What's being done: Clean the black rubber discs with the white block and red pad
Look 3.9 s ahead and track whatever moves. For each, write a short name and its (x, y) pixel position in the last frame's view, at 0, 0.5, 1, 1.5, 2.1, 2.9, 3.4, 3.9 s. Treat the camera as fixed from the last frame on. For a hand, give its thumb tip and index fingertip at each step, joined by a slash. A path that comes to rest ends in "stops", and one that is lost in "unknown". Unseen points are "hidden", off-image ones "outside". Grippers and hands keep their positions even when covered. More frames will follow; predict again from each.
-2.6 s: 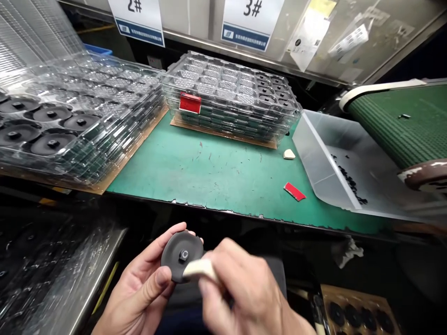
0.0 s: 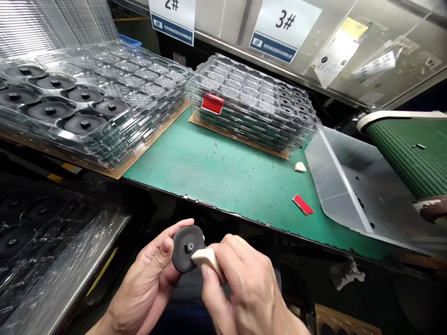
black rubber disc: (189, 248) (188, 242) (186, 248) (179, 239) (183, 249) (184, 254) (183, 245) (179, 294)
white wedge-shaped block: (207, 261) (197, 264) (206, 245) (197, 255) (209, 237) (206, 258) (203, 258) (178, 275)
left hand: (176, 229)/(190, 223) (172, 235)/(179, 217) (179, 243)/(187, 224) (180, 253)/(170, 215) (166, 242)/(176, 220) (176, 255)/(175, 229) (179, 253)/(175, 223) (185, 246)/(193, 257)
right hand: (216, 257)/(212, 269) (206, 259)/(207, 275) (201, 263)/(202, 273) (201, 252)/(194, 265) (211, 244)/(203, 250) (209, 251)/(214, 273) (206, 257)/(202, 271) (194, 275)/(182, 265)

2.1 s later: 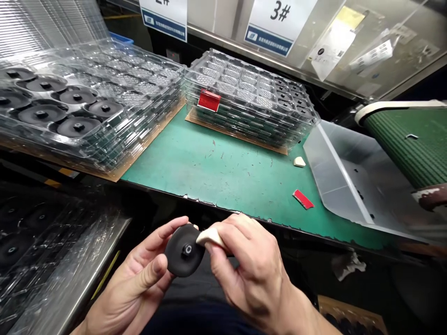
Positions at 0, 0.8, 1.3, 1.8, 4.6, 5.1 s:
black rubber disc: (185, 250) (186, 255) (185, 246) (183, 297) hidden hidden
white wedge-shaped block: (210, 237) (208, 258) (205, 258) (181, 276) outside outside
left hand: (167, 245)/(177, 221) (178, 257)/(176, 230) (181, 254)/(176, 224) (186, 247)/(196, 258) unknown
right hand: (213, 244)/(205, 250) (211, 251)/(218, 272) (209, 257)/(205, 271) (197, 276)/(185, 266) outside outside

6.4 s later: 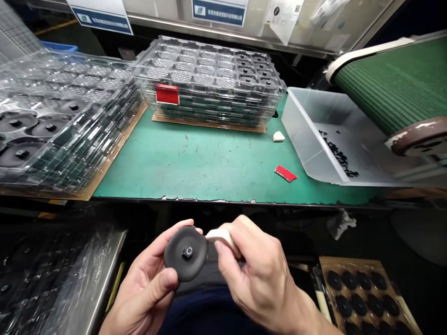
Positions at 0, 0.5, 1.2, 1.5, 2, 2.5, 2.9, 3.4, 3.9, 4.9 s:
black rubber disc: (186, 253) (196, 255) (192, 257) (191, 261) (193, 267) (192, 272) (200, 282) (187, 251) (189, 276) (184, 267)
white wedge-shaped block: (221, 238) (224, 251) (214, 271) (213, 267) (213, 277) (216, 260) (208, 259) (208, 267) (199, 258) (197, 251)
left hand: (177, 262)/(183, 225) (194, 264)/(189, 227) (183, 245)/(190, 222) (179, 242)/(194, 230) (183, 243)/(201, 238) (184, 245)/(202, 242) (193, 250)/(204, 245) (179, 237)/(193, 223) (190, 243)/(205, 260) (184, 238)/(197, 250)
right hand: (219, 255)/(218, 270) (222, 268)/(219, 280) (220, 274)/(222, 287) (220, 268)/(225, 284) (218, 272)/(225, 286) (218, 265)/(224, 279) (214, 264)/(220, 273) (215, 262)/(221, 278) (204, 272)/(206, 271) (202, 256)/(205, 261)

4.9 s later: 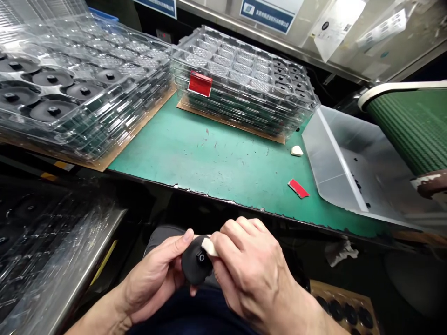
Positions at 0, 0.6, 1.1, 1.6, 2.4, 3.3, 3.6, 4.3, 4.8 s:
black rubber disc: (198, 260) (196, 265) (193, 249) (183, 229) (176, 230) (177, 234) (179, 239) (182, 271) (186, 230)
white wedge-shaped block: (210, 247) (204, 250) (210, 234) (188, 248) (182, 266) (213, 235) (200, 253) (178, 258) (193, 243)
left hand: (197, 230)/(207, 246) (197, 233)/(206, 252) (187, 231)/(198, 227) (179, 240)/(177, 209) (164, 226)/(172, 207) (166, 221)/(180, 210) (170, 221)/(184, 212) (186, 234)/(196, 248) (186, 247)/(176, 217)
right hand: (215, 252)/(216, 258) (213, 256)/(212, 260) (215, 243)/(212, 252) (198, 249)/(196, 263) (197, 254)/(199, 269) (211, 247)/(213, 262) (206, 253)/(213, 269) (192, 260)/(190, 247) (197, 246)/(204, 263)

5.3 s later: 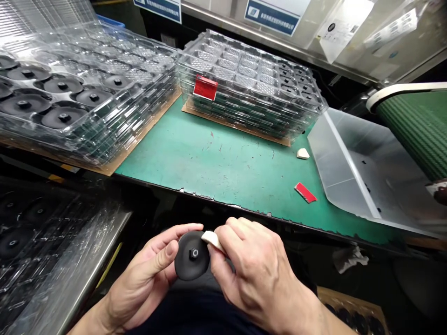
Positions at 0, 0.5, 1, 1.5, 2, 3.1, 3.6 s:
black rubber disc: (192, 255) (192, 256) (192, 274) (197, 277) (198, 235) (197, 243) (220, 243)
white wedge-shaped block: (212, 240) (201, 241) (192, 257) (195, 262) (199, 248) (250, 178) (253, 177)
left hand: (185, 236)/(197, 226) (183, 234)/(197, 234) (190, 241)/(207, 255) (199, 240)/(209, 261) (194, 251)/(190, 219) (203, 243)/(200, 209) (229, 238)/(219, 218)
right hand: (217, 245)/(226, 260) (205, 258)/(211, 259) (208, 261)/(205, 256) (203, 270)/(204, 261) (205, 256)/(216, 272) (260, 196)/(252, 182) (237, 250)/(230, 264)

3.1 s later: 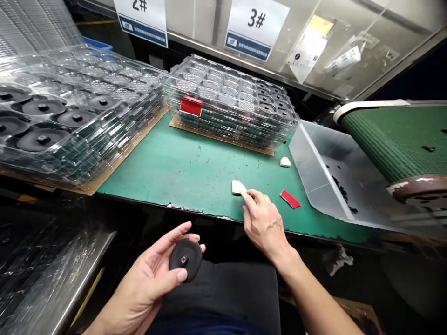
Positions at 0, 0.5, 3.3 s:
black rubber disc: (185, 261) (210, 257) hidden
red pad with gray back: (290, 199) (290, 199) (302, 211)
left hand: (191, 259)/(188, 224) (218, 252)/(209, 231) unknown
right hand: (248, 205)/(240, 192) (226, 264)/(220, 279) (305, 202)/(297, 199)

